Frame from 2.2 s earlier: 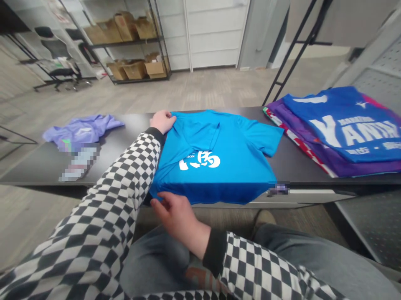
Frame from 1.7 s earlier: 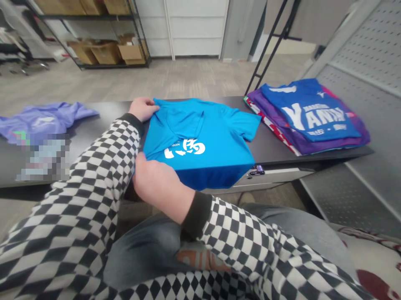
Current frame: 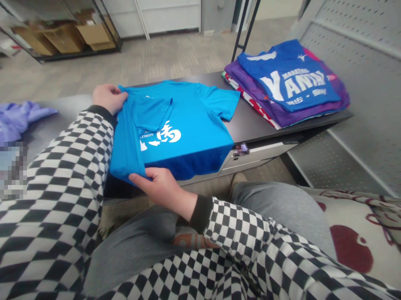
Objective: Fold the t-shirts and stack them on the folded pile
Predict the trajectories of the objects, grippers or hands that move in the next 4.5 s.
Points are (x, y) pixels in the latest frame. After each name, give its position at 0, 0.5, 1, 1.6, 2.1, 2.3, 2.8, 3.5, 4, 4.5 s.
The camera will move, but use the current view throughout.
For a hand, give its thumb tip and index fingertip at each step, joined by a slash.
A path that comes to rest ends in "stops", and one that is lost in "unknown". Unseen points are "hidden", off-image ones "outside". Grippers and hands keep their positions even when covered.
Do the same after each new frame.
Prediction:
left hand: (125, 97)/(122, 98) (124, 97)/(121, 98) (124, 96)/(120, 98) (128, 96)/(119, 100) (127, 96)/(120, 99) (127, 95)/(119, 99) (122, 88)/(115, 93) (113, 174)/(119, 171) (116, 162)/(122, 178) (109, 160)/(114, 180)
right hand: (125, 177)/(146, 189) (128, 170)/(141, 180) (119, 193)/(132, 188) (134, 184)/(136, 187) (157, 182)/(162, 187) (163, 184)/(164, 185) (161, 186)/(161, 183) (150, 176)/(152, 171) (149, 163)/(151, 167) (148, 148)/(154, 151)

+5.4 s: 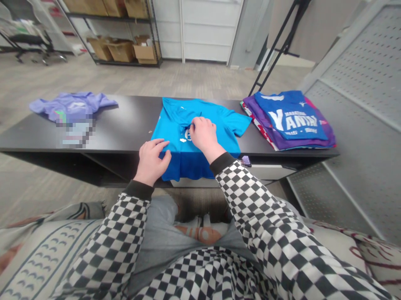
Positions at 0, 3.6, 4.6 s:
left hand: (168, 150)/(170, 144) (172, 103)/(166, 99) (184, 114)/(182, 104)
right hand: (192, 124)/(192, 126) (193, 122)/(198, 117) (246, 119)/(250, 118)

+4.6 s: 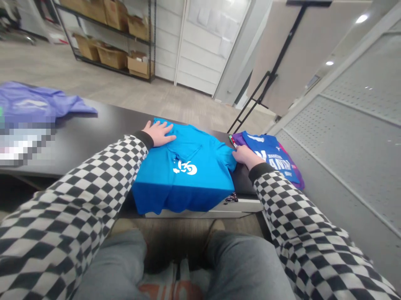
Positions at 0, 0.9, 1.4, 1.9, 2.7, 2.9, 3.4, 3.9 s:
turquoise t-shirt with white print: (185, 165) (178, 167) (176, 166) (169, 163) (164, 160) (168, 161) stops
left hand: (175, 137)/(173, 125) (178, 118)/(178, 125) (175, 134)/(172, 128) unknown

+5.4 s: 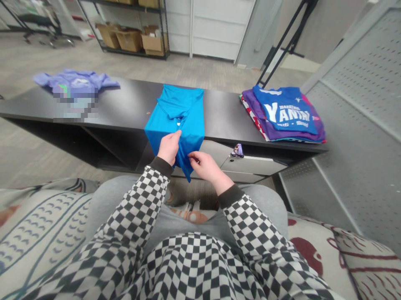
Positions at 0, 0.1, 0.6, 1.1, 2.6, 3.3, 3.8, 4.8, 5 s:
left hand: (181, 128)/(176, 140) (182, 131)/(176, 143) (178, 131)/(174, 134) (177, 135)/(172, 129) (171, 140)/(168, 144) (164, 101)/(158, 106) (160, 104)/(158, 103) (192, 108)/(189, 99) (194, 111)/(190, 101)
right hand: (190, 159)/(185, 157) (190, 160)/(185, 159) (188, 165)/(184, 165) (186, 168)/(181, 170) (183, 185)/(184, 187) (183, 167)/(181, 170) (183, 178)/(182, 181) (182, 182)/(182, 184) (181, 185)/(182, 186)

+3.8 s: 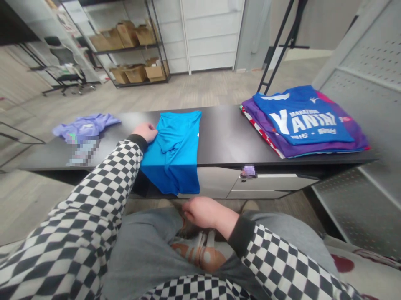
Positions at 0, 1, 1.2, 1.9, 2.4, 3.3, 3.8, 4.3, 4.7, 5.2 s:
turquoise t-shirt with white print: (174, 150) (176, 151) (175, 151) (197, 151) (192, 151) (191, 151) (191, 154) (189, 164) (188, 171) (187, 174)
left hand: (157, 133)/(155, 132) (189, 131)/(186, 121) (192, 133)/(188, 123) (216, 124)/(210, 116) (183, 103)/(182, 95) (172, 178)/(164, 177) unknown
right hand: (186, 213)/(187, 215) (186, 218)/(188, 218) (186, 221)/(188, 221) (179, 242)/(185, 240) (191, 224)/(193, 222) (202, 187)/(205, 184) (201, 200)/(202, 193) (197, 214)/(198, 209) (211, 239)/(216, 213) (230, 249)/(207, 241)

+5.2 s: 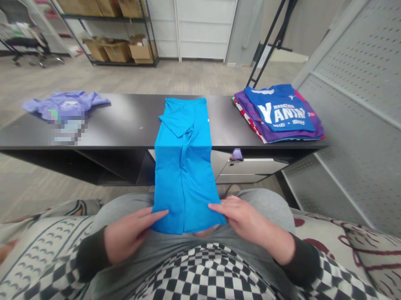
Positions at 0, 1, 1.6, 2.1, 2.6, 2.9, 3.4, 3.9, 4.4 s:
turquoise t-shirt with white print: (185, 157) (185, 144) (184, 143) (185, 143) (185, 140) (187, 130) (185, 129) (183, 124) (184, 120)
left hand: (146, 228)/(167, 211) (161, 167)/(172, 166) (168, 175)/(165, 173) (170, 172)/(171, 173) (158, 131)/(165, 119) (166, 108)/(176, 102) (170, 95)/(175, 96) (167, 95)/(171, 93) (152, 117)/(154, 112)
right hand: (223, 212)/(205, 207) (210, 165)/(202, 166) (207, 165)/(200, 165) (209, 166)/(203, 169) (210, 131)/(203, 133) (210, 106)/(201, 109) (202, 97)/(200, 95) (206, 96)/(206, 95) (215, 104)/(211, 101)

